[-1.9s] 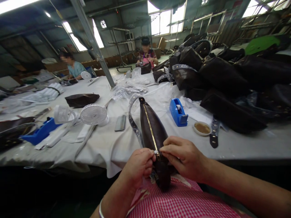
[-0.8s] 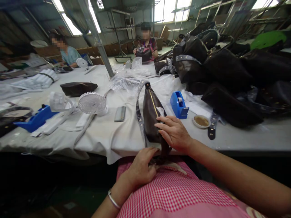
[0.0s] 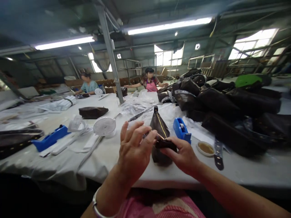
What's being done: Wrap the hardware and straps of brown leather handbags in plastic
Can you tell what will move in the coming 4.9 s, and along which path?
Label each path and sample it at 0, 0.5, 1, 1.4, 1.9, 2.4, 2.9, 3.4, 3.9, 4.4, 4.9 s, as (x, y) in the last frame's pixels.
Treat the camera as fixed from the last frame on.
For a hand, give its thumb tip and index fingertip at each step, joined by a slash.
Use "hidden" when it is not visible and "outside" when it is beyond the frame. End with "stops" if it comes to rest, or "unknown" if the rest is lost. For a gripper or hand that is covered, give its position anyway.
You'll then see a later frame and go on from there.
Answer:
brown leather handbag with studded strap: (160, 133) (162, 140) (163, 150) (163, 140) (160, 138) (162, 142) (161, 143) (162, 144) (158, 139) (165, 139) (164, 139)
right hand: (162, 149)/(162, 148) (168, 145)/(163, 145) (175, 142)/(162, 137) (173, 130)/(164, 135) (165, 131)/(162, 143) (158, 132)/(157, 150) (158, 142)/(158, 145) (166, 144)/(162, 147) (171, 162)/(164, 165) (182, 134)/(176, 136) (183, 135)/(178, 134)

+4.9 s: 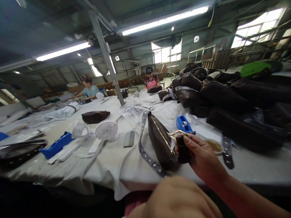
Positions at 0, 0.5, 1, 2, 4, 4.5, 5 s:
brown leather handbag with studded strap: (162, 144) (163, 136) (171, 141) (170, 142) hidden hidden (171, 138)
clear plastic sleeve: hidden hidden hidden hidden hidden (204, 124) (207, 109)
left hand: (179, 187)/(178, 178) (180, 140)/(180, 148) (160, 141)/(169, 152) (181, 160)/(183, 162) unknown
right hand: (182, 138)/(177, 137) (168, 134)/(165, 134) (168, 138)/(161, 137) (168, 139)/(168, 147) (197, 130)/(198, 128) (204, 129)/(206, 127) (204, 113)/(202, 117)

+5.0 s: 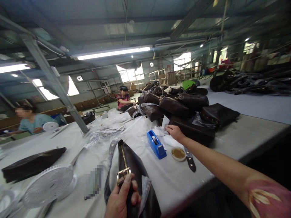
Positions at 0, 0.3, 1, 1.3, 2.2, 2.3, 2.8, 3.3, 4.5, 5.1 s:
brown leather handbag with studded strap: (132, 176) (127, 191) (126, 190) (124, 190) (117, 191) (117, 192) (120, 190) (121, 193) (117, 195) (118, 191)
clear plastic sleeve: (165, 124) (146, 194) (143, 170) (137, 171) (131, 185) (129, 183) (128, 184) (132, 180) (126, 179) (130, 181)
left hand: (132, 173)/(132, 176) (134, 180)/(128, 176) (131, 189)/(139, 194) (136, 190)/(143, 199) (134, 188)/(143, 201) (133, 188)/(142, 198) (138, 196)/(136, 183) (136, 204)/(143, 207) (131, 196)/(136, 197) (133, 199)/(137, 212)
right hand: (164, 128)/(164, 132) (143, 180)/(144, 186) (140, 161)/(146, 166) (137, 162)/(140, 171) (131, 176)/(133, 191) (130, 180)/(133, 191) (128, 186)/(129, 192) (129, 181)/(134, 190) (134, 193)/(130, 186) (134, 189)/(138, 196)

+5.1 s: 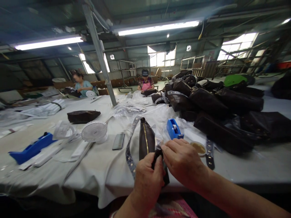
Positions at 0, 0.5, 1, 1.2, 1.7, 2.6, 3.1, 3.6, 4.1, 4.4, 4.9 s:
brown leather handbag with studded strap: (149, 147) (149, 148) (147, 147) (147, 147) (147, 148) (151, 151) (149, 145) (150, 142) (151, 143) (153, 145) (156, 146)
clear plastic sleeve: (160, 144) (156, 145) (153, 142) (155, 139) (155, 144) (151, 151) (162, 149) (161, 151) (201, 167) (202, 204) (207, 214)
left hand: (161, 156)/(162, 166) (157, 152)/(157, 163) (154, 150)/(155, 158) (156, 152)/(156, 161) (157, 166)/(160, 172) (162, 188)/(156, 168) (159, 166)/(159, 170) (163, 166)/(163, 165) (164, 166)/(168, 166) (165, 170)/(169, 170) (166, 174)/(169, 180)
right hand: (164, 150)/(165, 156) (164, 157)/(163, 161) (161, 155)/(161, 163) (159, 153)/(160, 161) (160, 157)/(163, 166) (163, 167)/(167, 175) (166, 174)/(169, 179) (172, 167)/(170, 170) (179, 172)/(177, 169) (187, 200)/(183, 193) (187, 205)/(182, 198)

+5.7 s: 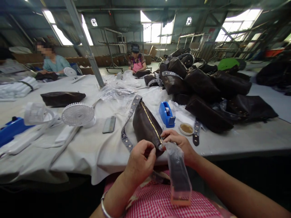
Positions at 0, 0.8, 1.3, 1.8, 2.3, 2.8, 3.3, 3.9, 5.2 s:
brown leather handbag with studded strap: (147, 127) (149, 129) (157, 134) (159, 136) (158, 140) (149, 135) (148, 130) (147, 133) (161, 135)
clear plastic sleeve: (178, 173) (163, 132) (165, 128) (171, 132) (167, 136) (156, 125) (157, 130) (160, 127) (158, 136)
left hand: (153, 150)/(155, 152) (163, 114)/(163, 116) (165, 107)/(164, 104) (167, 107)/(171, 103) (167, 106)/(167, 109) (150, 105)/(151, 112) (125, 125)/(122, 122) (118, 125)/(116, 127) (127, 88)/(132, 87)
right hand: (162, 147)/(162, 147) (159, 138)/(161, 148) (173, 120)/(166, 117) (169, 105)/(167, 98) (173, 104)/(168, 106) (160, 136)/(162, 145) (161, 139)/(158, 139) (167, 137)/(167, 126) (147, 103)/(144, 97)

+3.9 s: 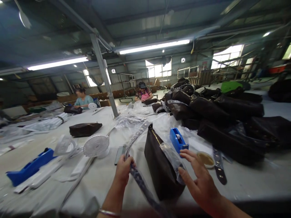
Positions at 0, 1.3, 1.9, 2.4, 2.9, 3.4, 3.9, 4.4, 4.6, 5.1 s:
brown leather handbag with studded strap: (161, 165) (175, 168) (169, 169) (163, 168) (164, 157) (158, 152) (156, 153) (159, 153) stops
clear plastic sleeve: (173, 159) (172, 169) (172, 174) (169, 168) (168, 160) (155, 159) (152, 160) stops
left hand: (134, 156)/(131, 158) (143, 127)/(147, 126) (157, 156)/(155, 166) unknown
right hand: (181, 170)/(179, 158) (158, 136)/(155, 130) (143, 131)/(143, 134) (144, 121)/(143, 123) (152, 124)/(151, 126) (147, 127)/(145, 126) (146, 127)/(146, 128) (148, 127)/(150, 132) (150, 128)/(147, 130) (151, 127)/(149, 129)

